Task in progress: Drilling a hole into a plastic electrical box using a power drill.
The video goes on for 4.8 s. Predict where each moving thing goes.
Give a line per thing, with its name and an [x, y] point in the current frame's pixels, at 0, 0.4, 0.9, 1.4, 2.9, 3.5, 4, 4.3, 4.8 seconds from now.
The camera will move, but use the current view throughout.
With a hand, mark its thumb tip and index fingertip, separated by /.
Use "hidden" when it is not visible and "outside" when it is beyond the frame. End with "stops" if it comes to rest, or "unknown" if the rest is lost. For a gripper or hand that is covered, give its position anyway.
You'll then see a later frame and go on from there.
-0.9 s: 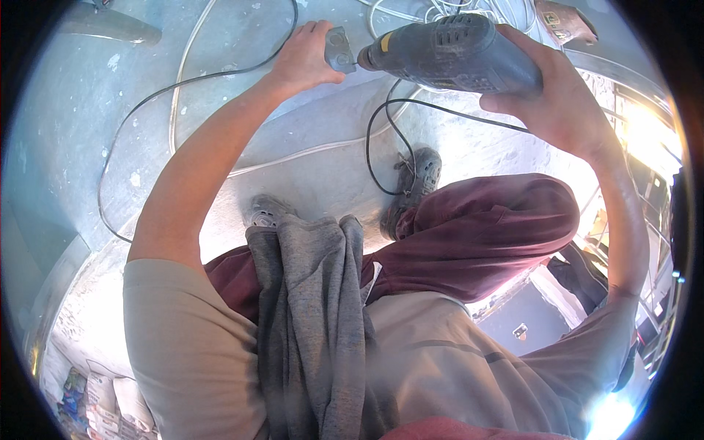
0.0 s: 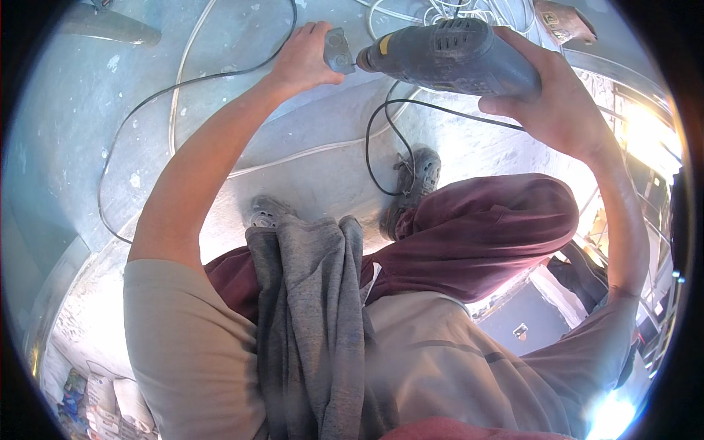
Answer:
right hand: [493, 104]/[492, 32] [493, 106]/[494, 35] [493, 105]/[496, 34] [496, 103]/[502, 30] [494, 104]/[494, 31] [485, 112]/[466, 37] [487, 109]/[478, 37] [483, 114]/[474, 41] [481, 111]/[471, 39]

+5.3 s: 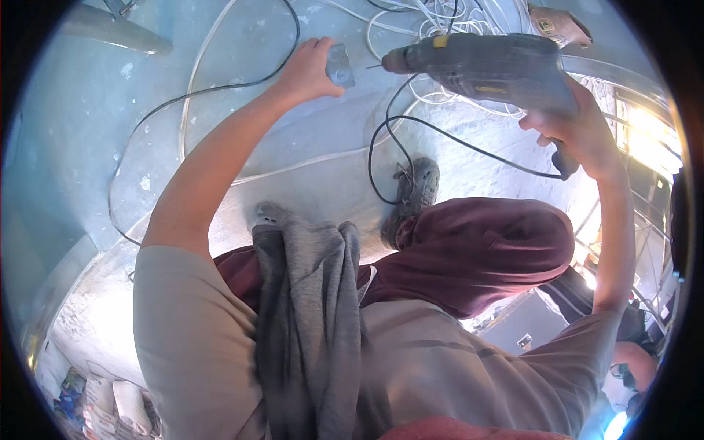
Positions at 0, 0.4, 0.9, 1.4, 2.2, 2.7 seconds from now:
dark gray corded power drill: [495, 71] [513, 84] [458, 65] [426, 76] outside [245, 12]
small gray electrical box: [340, 66] [309, 99] [438, 79] [408, 79] outside outside
left hand: [337, 88]/[331, 46] [314, 123]/[307, 71] [428, 110]/[416, 60] [406, 112]/[397, 60] outside outside
right hand: [526, 115]/[522, 79] [543, 124]/[517, 98] [484, 95]/[448, 79] [439, 100]/[414, 96] outside/[275, 10] [244, 16]/[232, 30]

